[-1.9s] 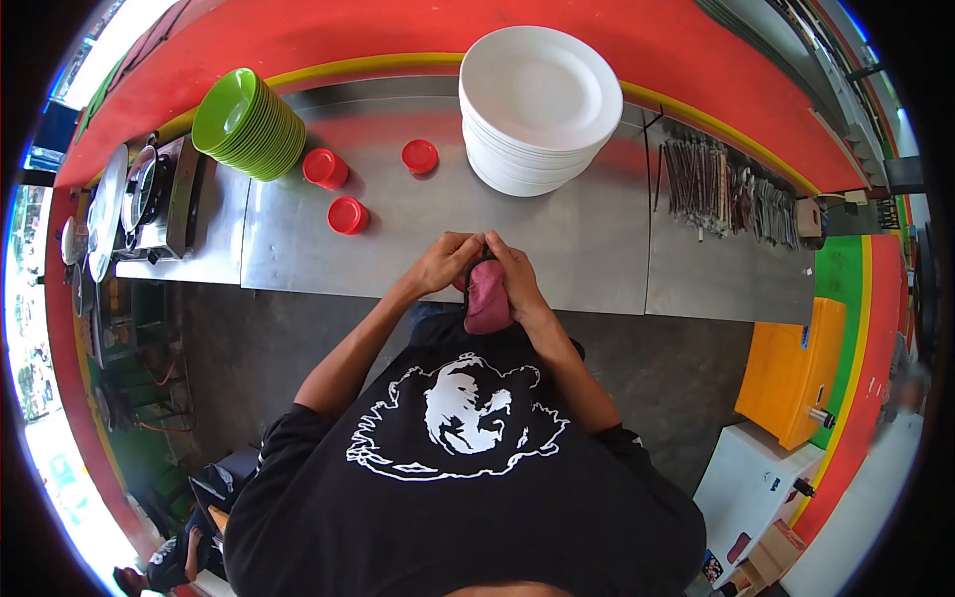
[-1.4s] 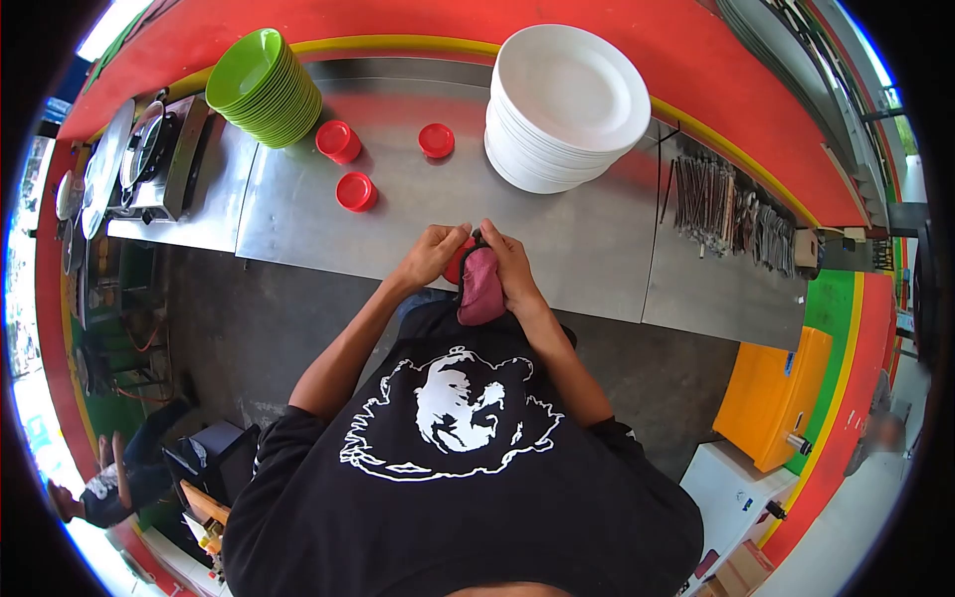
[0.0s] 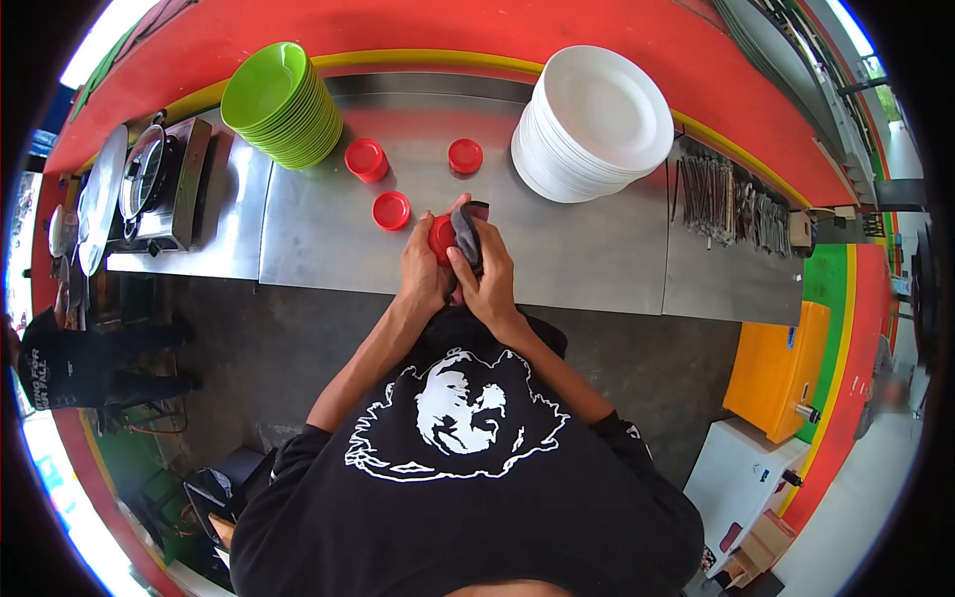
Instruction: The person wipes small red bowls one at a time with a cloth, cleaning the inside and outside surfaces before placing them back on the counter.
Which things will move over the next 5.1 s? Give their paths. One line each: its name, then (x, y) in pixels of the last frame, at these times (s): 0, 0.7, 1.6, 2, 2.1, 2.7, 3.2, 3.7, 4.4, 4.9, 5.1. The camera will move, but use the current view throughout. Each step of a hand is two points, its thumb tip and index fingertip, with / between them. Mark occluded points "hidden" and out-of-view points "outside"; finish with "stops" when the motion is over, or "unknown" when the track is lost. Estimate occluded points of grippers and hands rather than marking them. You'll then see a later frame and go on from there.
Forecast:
pink and grey cloth: (469, 236) (417, 256) (417, 284) (398, 261) (399, 254) (401, 240) (408, 240) (455, 219) (467, 214) (480, 231) (471, 254)
small red bowl: (445, 237) (410, 237) (415, 239) (391, 228) (390, 224) (391, 211) stops
small red bowl: (466, 155) (466, 155) (466, 155) (466, 155) (466, 155) (466, 155) (466, 155) (466, 155) (466, 155) (468, 208) (451, 246)
left hand: (429, 214)/(469, 200) (395, 210)/(431, 218) (394, 247)/(397, 232) (379, 245)/(379, 201) (380, 245)/(378, 199) (387, 228)/(378, 196) (384, 217)/(374, 185) (440, 152)/(439, 138) (455, 148)/(448, 144) (454, 188)/(466, 193) (451, 214)/(468, 240)
right hand: (449, 250)/(465, 222) (398, 263)/(421, 241) (438, 230)/(418, 235) (405, 223)/(405, 230) (404, 221)/(408, 228) (406, 206)/(417, 211) (421, 202)/(428, 212) (473, 178)/(491, 169) (470, 167)/(487, 152) (481, 196)/(483, 199) (458, 222)/(466, 218)

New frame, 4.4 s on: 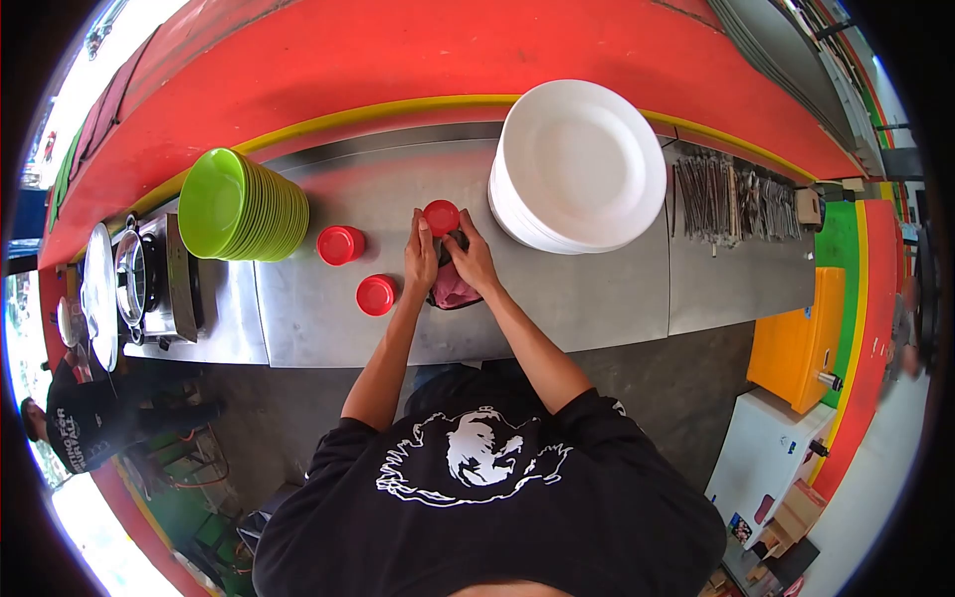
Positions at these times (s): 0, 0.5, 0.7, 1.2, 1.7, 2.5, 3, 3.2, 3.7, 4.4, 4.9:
pink and grey cloth: (452, 285) (465, 314) (458, 345) (376, 358) (355, 389) (356, 393) (350, 423) (367, 430) (364, 408) (364, 396) (357, 402)
small red bowl: (440, 218) (449, 290) (439, 333) (380, 336) (373, 335) (359, 360) (360, 371) (366, 379) (361, 363) (361, 353) (356, 349)
left hand: (425, 221)/(420, 209) (429, 282)/(444, 276) (431, 307)/(455, 322) (356, 311)/(394, 316) (337, 328)/(363, 312) (325, 354)/(361, 355) (325, 363)/(363, 370) (336, 366)/(366, 381) (334, 360)/(361, 370) (334, 355)/(366, 358) (318, 340)/(358, 338)
right hand: (446, 235)/(462, 210) (459, 277)/(463, 276) (440, 315)/(447, 306) (367, 359)/(379, 337) (359, 398)/(351, 367) (357, 389)/(360, 377) (338, 400)/(345, 381) (357, 414)/(349, 398) (361, 391)/(363, 387) (360, 372)/(358, 368) (352, 392)/(352, 365)

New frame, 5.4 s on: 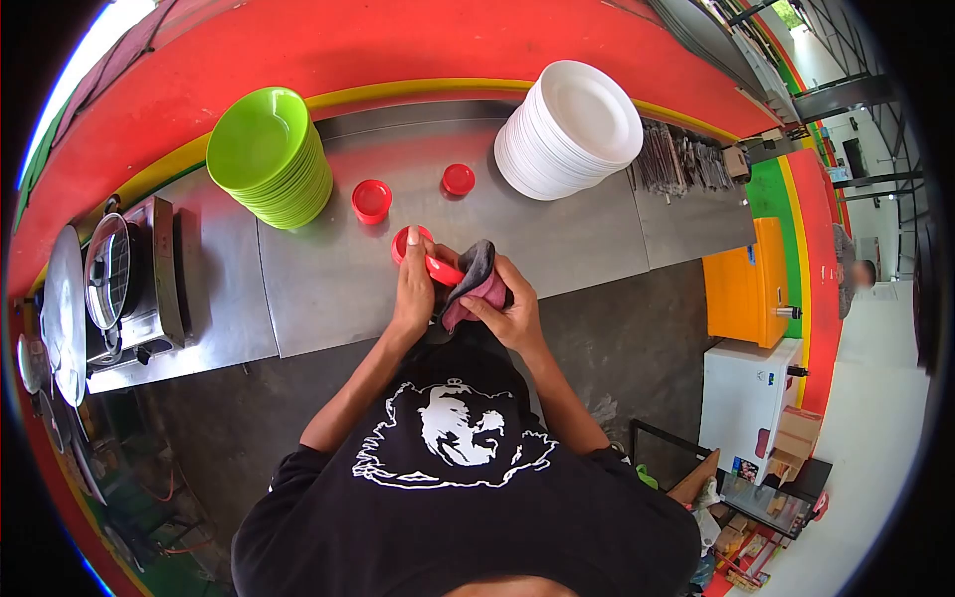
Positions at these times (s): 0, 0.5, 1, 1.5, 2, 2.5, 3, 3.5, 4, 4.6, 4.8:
pink and grey cloth: (475, 285) (460, 315) (467, 318) (478, 323) (479, 326) (478, 330) (474, 320) (471, 316) (467, 311) (491, 296) (506, 305)
small red bowl: (443, 270) (448, 277) (454, 279) (464, 283) (460, 288) (453, 300) (455, 289) (456, 281) (446, 276) (459, 262) (467, 264)
left hand: (412, 232)/(435, 257) (441, 251)/(438, 283) (445, 249)/(440, 283) (462, 260)/(456, 292) (458, 264)/(448, 297) (455, 263)/(462, 293) (442, 254)/(453, 286) (430, 258)/(453, 287) (420, 249)/(442, 266) (423, 228)/(446, 255) (456, 235)/(450, 267)
right hand: (464, 301)/(475, 256) (452, 292)/(453, 279) (464, 292)/(460, 286) (476, 293)/(471, 288) (474, 296)/(469, 294) (476, 297)/(470, 298) (472, 300)/(470, 289) (457, 295)/(463, 293) (456, 294)/(457, 284) (507, 259)/(496, 265) (505, 253)/(491, 266)

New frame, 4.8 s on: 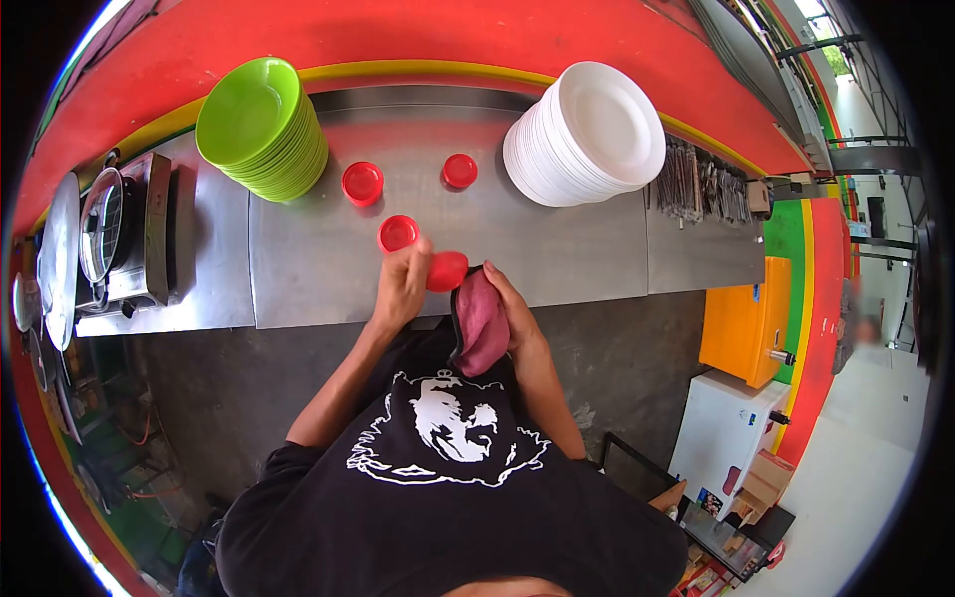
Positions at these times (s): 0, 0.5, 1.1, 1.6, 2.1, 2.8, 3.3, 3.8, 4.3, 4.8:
pink and grey cloth: (479, 321) (460, 293) (429, 255) (428, 256) (478, 245) (485, 219) (490, 207) (515, 239) (496, 260) (432, 281)
small red bowl: (445, 270) (432, 259) (403, 235) stops
small red bowl: (460, 170) (460, 170) (460, 170) (460, 170) (460, 170) (463, 169) (468, 175) (490, 239) (462, 251) hidden
left hand: (433, 242)/(424, 273) (437, 260)/(430, 229) (404, 239)/(392, 210) (404, 241)/(390, 211) (462, 212)/(445, 182) (459, 168)/(446, 163) (461, 178)/(456, 169) (482, 210)/(495, 221) (450, 222)/(474, 246) (410, 253)/(428, 256)
right hand: (487, 265)/(470, 277) (447, 260)/(447, 264) (414, 232)/(425, 235) (414, 231)/(428, 232) (476, 218)/(489, 205) (469, 198)/(483, 167) (481, 187)/(489, 169) (504, 231)/(503, 220) (490, 239)/(503, 234) (422, 300)/(431, 268)

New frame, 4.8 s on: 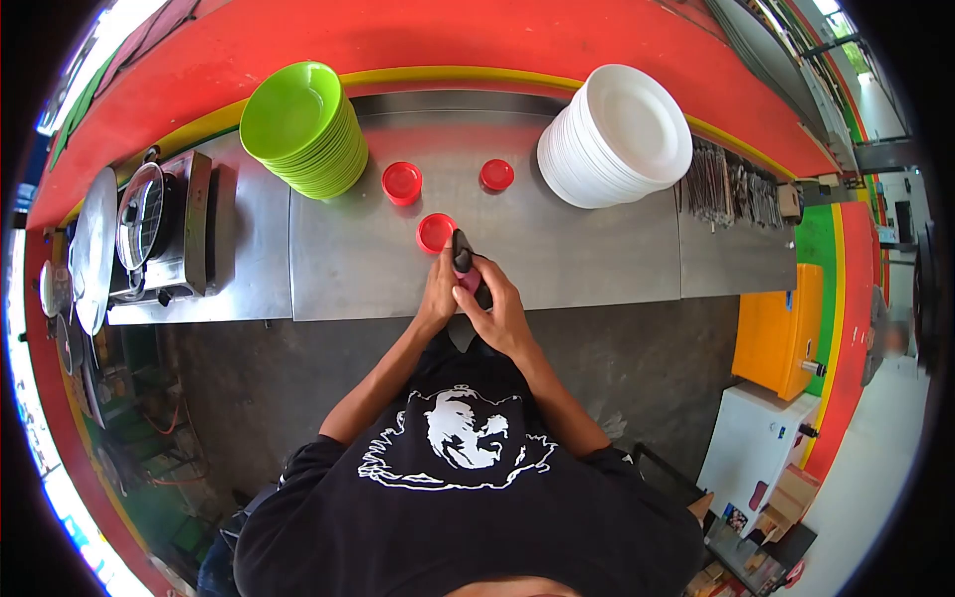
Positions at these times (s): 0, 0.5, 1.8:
pink and grey cloth: (469, 272) (476, 304) (483, 343)
left hand: (447, 248)/(465, 252) (457, 276)/(461, 267) (460, 295)/(483, 314)
right hand: (458, 289)/(467, 260) (473, 327)/(469, 301) (488, 379)/(479, 347)

